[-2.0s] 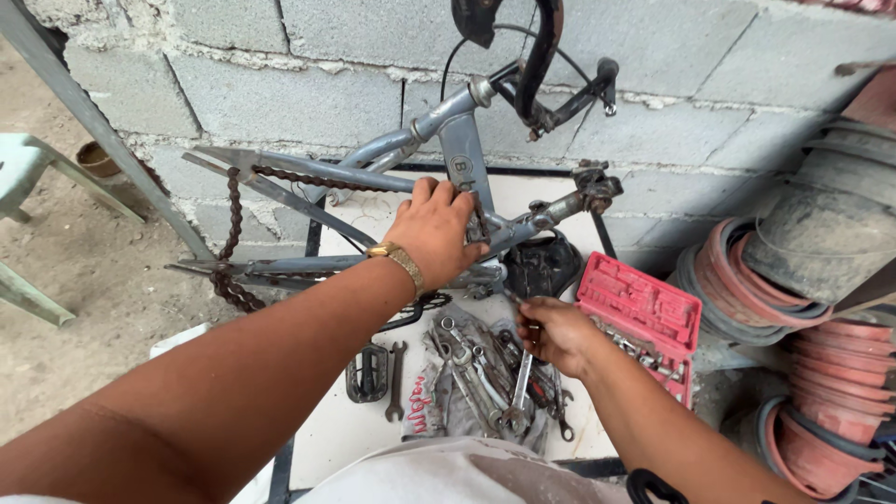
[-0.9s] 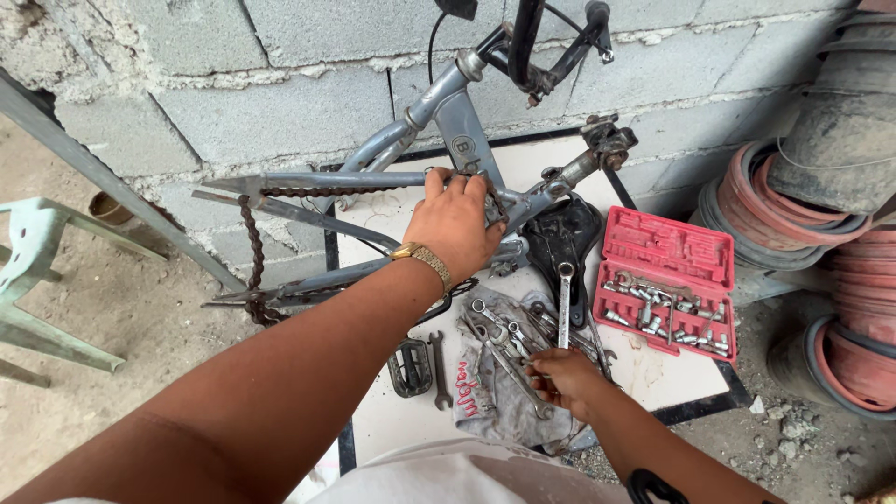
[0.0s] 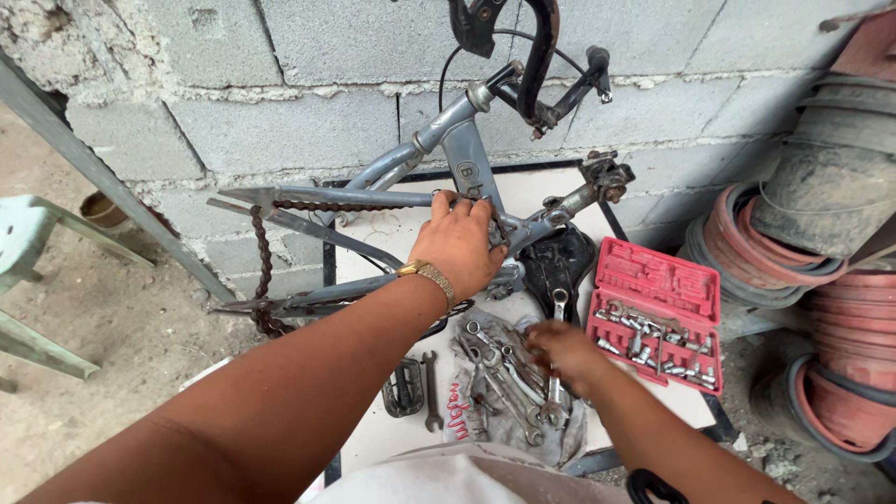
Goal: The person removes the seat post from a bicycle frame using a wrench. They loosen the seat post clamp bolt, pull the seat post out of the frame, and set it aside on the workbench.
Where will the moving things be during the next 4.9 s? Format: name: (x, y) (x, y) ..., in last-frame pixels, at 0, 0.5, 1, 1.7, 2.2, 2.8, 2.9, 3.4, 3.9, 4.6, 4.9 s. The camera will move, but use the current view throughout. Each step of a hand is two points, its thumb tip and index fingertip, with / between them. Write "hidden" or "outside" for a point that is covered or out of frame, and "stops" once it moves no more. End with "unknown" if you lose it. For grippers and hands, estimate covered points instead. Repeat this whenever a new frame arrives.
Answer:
gray bicycle frame: (462, 189) (470, 186) (474, 186) (476, 186) (474, 188) (473, 188) (474, 187) (475, 187) stops
metal seat post with saddle clamp: (584, 195) (584, 195) (595, 187) (605, 183) (634, 166) (636, 164) (635, 162) (644, 157) (653, 149) stops
left hand: (501, 253)/(484, 214) (509, 246)/(487, 211) (512, 243)/(487, 209) (515, 244)/(487, 212) (513, 245)/(486, 214) (515, 243)/(488, 213) (516, 243)/(488, 212) (516, 242)/(488, 214) (518, 242)/(490, 214) stops
right hand: (531, 335)/(528, 331) (591, 212)/(614, 185) (598, 183)/(609, 154) (623, 168)/(625, 148) (673, 121)/(678, 114) (685, 124)/(688, 104) (686, 122)/(692, 103) (708, 104)/(714, 93) (723, 115)/(732, 82) (646, 145)/(634, 140) (604, 146)/(615, 158)

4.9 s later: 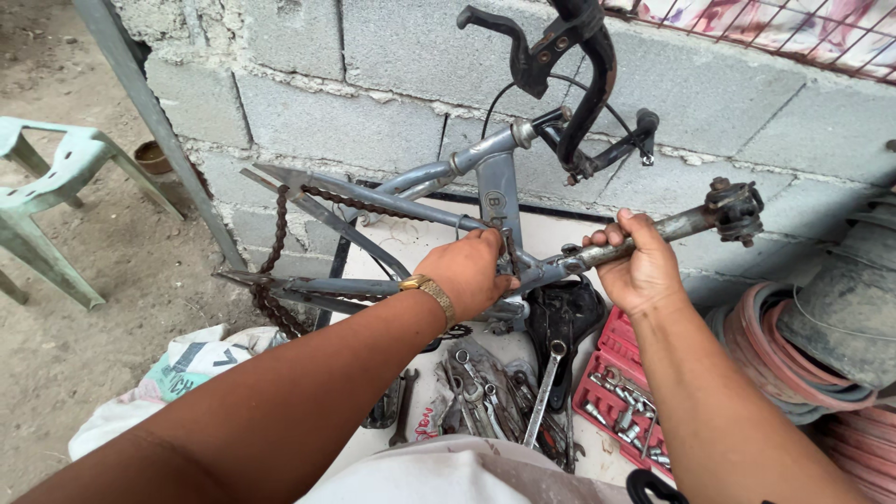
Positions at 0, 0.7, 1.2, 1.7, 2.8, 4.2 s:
metal seat post with saddle clamp: (669, 230) (676, 231) (699, 222) (708, 223) (727, 219) (568, 308)
left hand: (515, 283)/(492, 250) (516, 286)/(493, 256) (515, 285)/(493, 255) (517, 288)/(494, 257) (516, 289)/(493, 258) (514, 304)/(513, 275)
right hand: (621, 211)/(630, 225) (646, 208)/(644, 213) (673, 194)/(672, 218) (690, 192)/(683, 203) (719, 186)/(711, 209) (555, 279)/(556, 286)

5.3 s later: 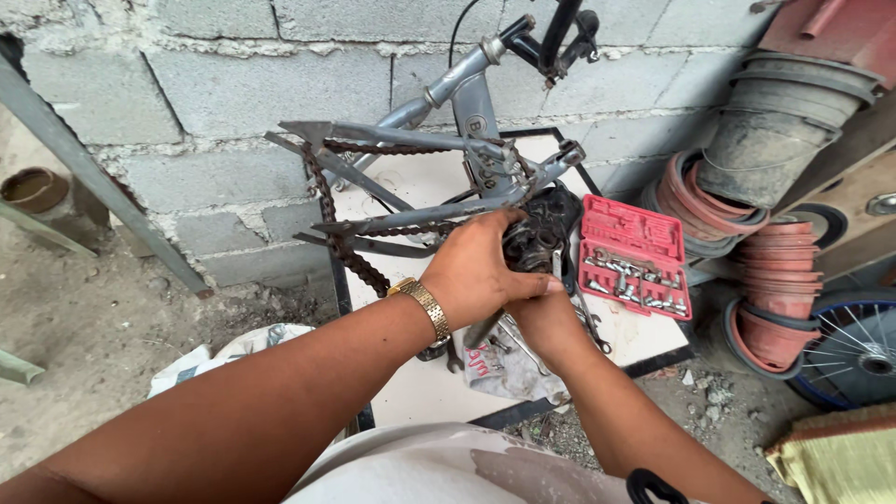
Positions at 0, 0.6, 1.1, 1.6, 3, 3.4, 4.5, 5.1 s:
metal seat post with saddle clamp: (512, 273) (515, 270) (514, 292) (515, 290) (534, 260) (518, 270) (542, 274) (557, 261)
left hand: (551, 291)/(516, 222) (544, 301)/(505, 231) (535, 327)/(491, 270) (524, 325)/(496, 265) (404, 276)/(417, 288) (393, 292)/(403, 301) (434, 300)/(442, 288) (515, 318)/(479, 315)
right hand: (501, 289)/(492, 286) (555, 259)/(533, 252) (515, 300)/(508, 274) (507, 300)/(507, 283) (651, 219)/(613, 213) (631, 225)/(601, 229) (663, 212)/(617, 217) (642, 193)/(626, 193)

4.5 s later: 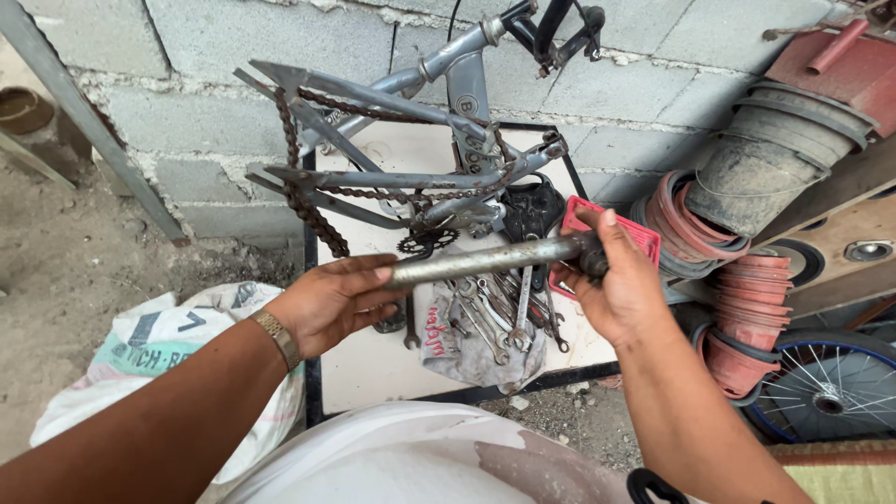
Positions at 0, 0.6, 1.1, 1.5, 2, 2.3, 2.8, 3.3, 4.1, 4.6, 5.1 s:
gray bicycle frame: (465, 134) (465, 134) (465, 134) (465, 134) (465, 134) (465, 134) (465, 134) (465, 134) (465, 134) (465, 134) (482, 148)
metal seat post with saddle clamp: (497, 259) (511, 246) (513, 244) (514, 241) (499, 255) (493, 262) (495, 253) (520, 243) (498, 232) (488, 235) (473, 214)
left hand: (386, 268)/(400, 262) (461, 297)/(431, 292) (461, 293)/(423, 291) (459, 289)/(424, 286) (451, 303)/(418, 300) (449, 308)/(417, 308) (445, 295)/(427, 290) (522, 271)/(500, 262) (499, 255)/(480, 247) (497, 259)/(469, 245) (487, 226)/(469, 221)
right hand: (619, 212)/(579, 215) (599, 189)/(588, 190) (564, 222)/(589, 211) (564, 233)/(587, 214) (543, 251)/(560, 234) (536, 257)/(544, 249) (529, 243)/(540, 227) (531, 234)/(543, 227) (540, 266)/(553, 262) (544, 231)/(556, 216) (547, 160)/(532, 154)

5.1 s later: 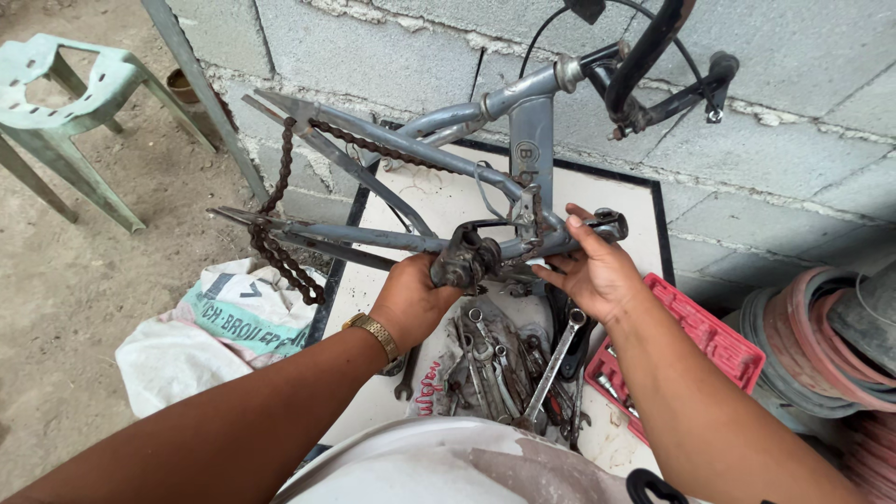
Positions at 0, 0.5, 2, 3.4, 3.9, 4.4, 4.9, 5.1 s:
gray bicycle frame: (514, 188) (516, 178) (510, 164) (518, 158) stops
metal seat post with saddle clamp: (458, 266) (450, 235) (413, 259) (459, 295) (444, 296) (461, 300) (468, 301) (471, 301)
left hand: (467, 284)/(456, 272) (457, 257)/(453, 251) (455, 233)/(442, 239) (483, 309)/(470, 286) (461, 316)/(446, 229) (472, 345)/(456, 243) (485, 329)/(464, 265) (487, 332)/(471, 273)
right hand: (571, 221)/(566, 207) (563, 211)/(558, 204) outside outside (656, 228)/(635, 239) (494, 299)/(487, 280) (533, 329)/(526, 321) (575, 351)/(577, 345)

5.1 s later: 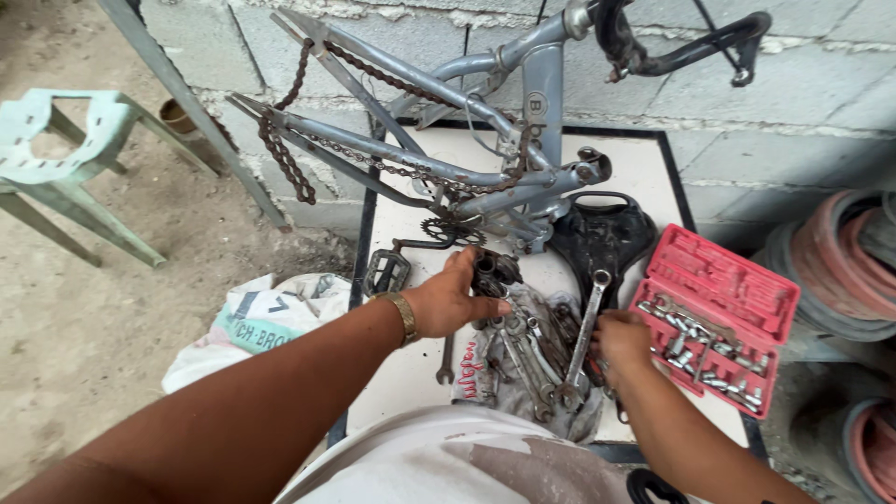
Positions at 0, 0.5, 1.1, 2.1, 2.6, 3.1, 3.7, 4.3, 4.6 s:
metal seat post with saddle clamp: (489, 283) (495, 286) (497, 290) (497, 288) (494, 288) (485, 283) (461, 282) (437, 325) (431, 338)
large silver combination wrench: (585, 336) (585, 332) (584, 328) (547, 364) stops
black bicycle saddle: (603, 242) (603, 242) (603, 242) (600, 245) (601, 238) (615, 239) (596, 270) (548, 271) (548, 271)
left hand: (509, 311)/(484, 256) (519, 317)/(497, 263) (520, 316)/(499, 264) (518, 314)/(498, 265) (516, 312)/(495, 263) (505, 311)/(487, 267) (469, 285)/(465, 230) (457, 266)/(470, 241) (456, 291)/(446, 272)
right hand: (601, 319)/(603, 313) (579, 318)/(619, 319) (566, 337)/(587, 333) (581, 303)/(621, 301) (570, 281)/(594, 291) (588, 282)/(600, 279) (582, 318)/(598, 313) (508, 261)/(496, 263) (508, 284)/(499, 296)

